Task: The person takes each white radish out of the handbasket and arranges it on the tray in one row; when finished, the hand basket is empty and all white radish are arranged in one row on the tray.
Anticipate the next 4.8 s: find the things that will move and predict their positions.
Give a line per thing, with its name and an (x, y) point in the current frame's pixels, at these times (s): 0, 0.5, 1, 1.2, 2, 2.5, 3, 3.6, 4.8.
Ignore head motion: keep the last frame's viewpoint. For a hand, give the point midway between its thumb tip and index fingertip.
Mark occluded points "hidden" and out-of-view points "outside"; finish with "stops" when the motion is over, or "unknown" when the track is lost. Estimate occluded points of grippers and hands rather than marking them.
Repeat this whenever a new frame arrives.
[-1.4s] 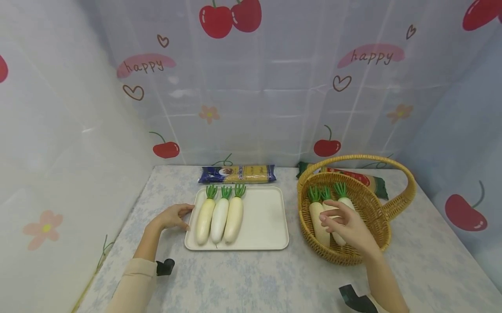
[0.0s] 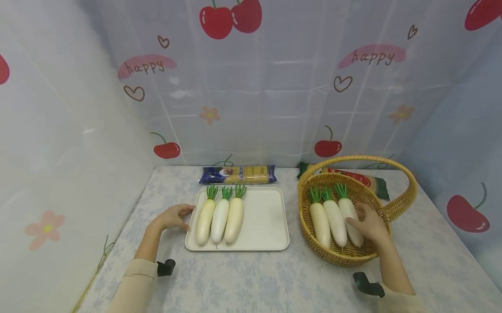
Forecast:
white radish with green top: (351, 220) (351, 220) (351, 221) (351, 220) (349, 213) (344, 219) (332, 234) (313, 250) (268, 224)
right hand: (354, 210) (353, 210) (355, 212) (355, 212) (353, 205) (348, 211) (336, 226) (316, 241) (272, 218)

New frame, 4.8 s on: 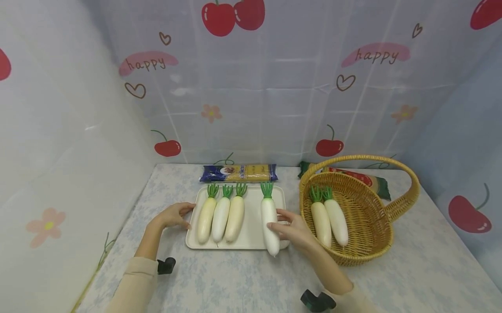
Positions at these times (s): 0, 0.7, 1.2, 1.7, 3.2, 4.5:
white radish with green top: (270, 223) (259, 218) (254, 217) stops
right hand: (273, 217) (262, 213) (258, 211) (256, 211) (266, 210) (337, 193)

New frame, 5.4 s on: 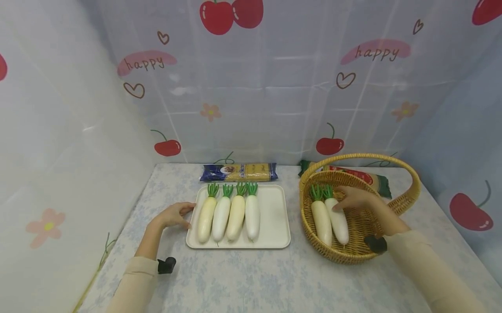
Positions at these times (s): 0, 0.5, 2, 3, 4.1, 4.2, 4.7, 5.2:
white radish with green top: (338, 219) (338, 220) (346, 211) (332, 252) (279, 261) (276, 258) (266, 236) (265, 225)
right hand: (335, 199) (333, 201) (345, 192) (327, 228) (276, 241) (273, 237) (268, 220) (269, 209)

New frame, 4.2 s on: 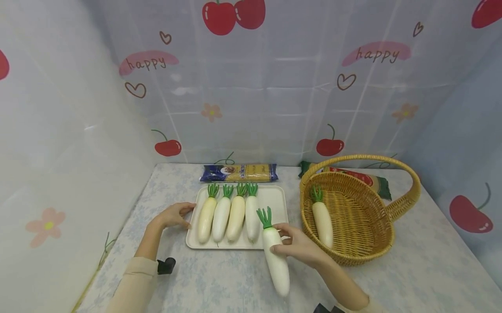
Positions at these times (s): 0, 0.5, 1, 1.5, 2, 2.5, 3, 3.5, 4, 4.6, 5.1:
white radish with green top: (276, 258) (267, 237) (265, 226) (265, 220) stops
right hand: (273, 237) (268, 221) (270, 210) (270, 206) (269, 202) (270, 203) (270, 205) (291, 210) (325, 203) (325, 206) (319, 212)

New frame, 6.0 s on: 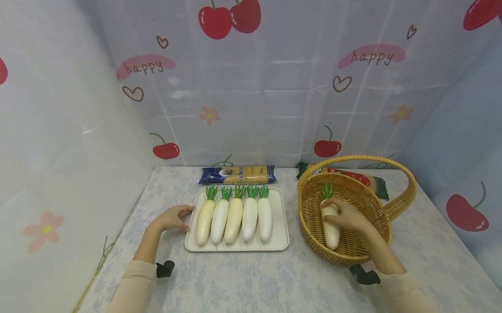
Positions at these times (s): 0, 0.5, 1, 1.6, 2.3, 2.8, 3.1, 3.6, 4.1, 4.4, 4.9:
cream-white radish with green top: (331, 223) (330, 224) (328, 223) (331, 221) (333, 233) (328, 245) (327, 253) (297, 251) (273, 238) (277, 227) (279, 219)
right hand: (324, 212) (324, 212) (322, 211) (326, 206) (325, 217) (323, 230) (317, 236) (290, 235) (270, 226) (275, 214) (278, 206)

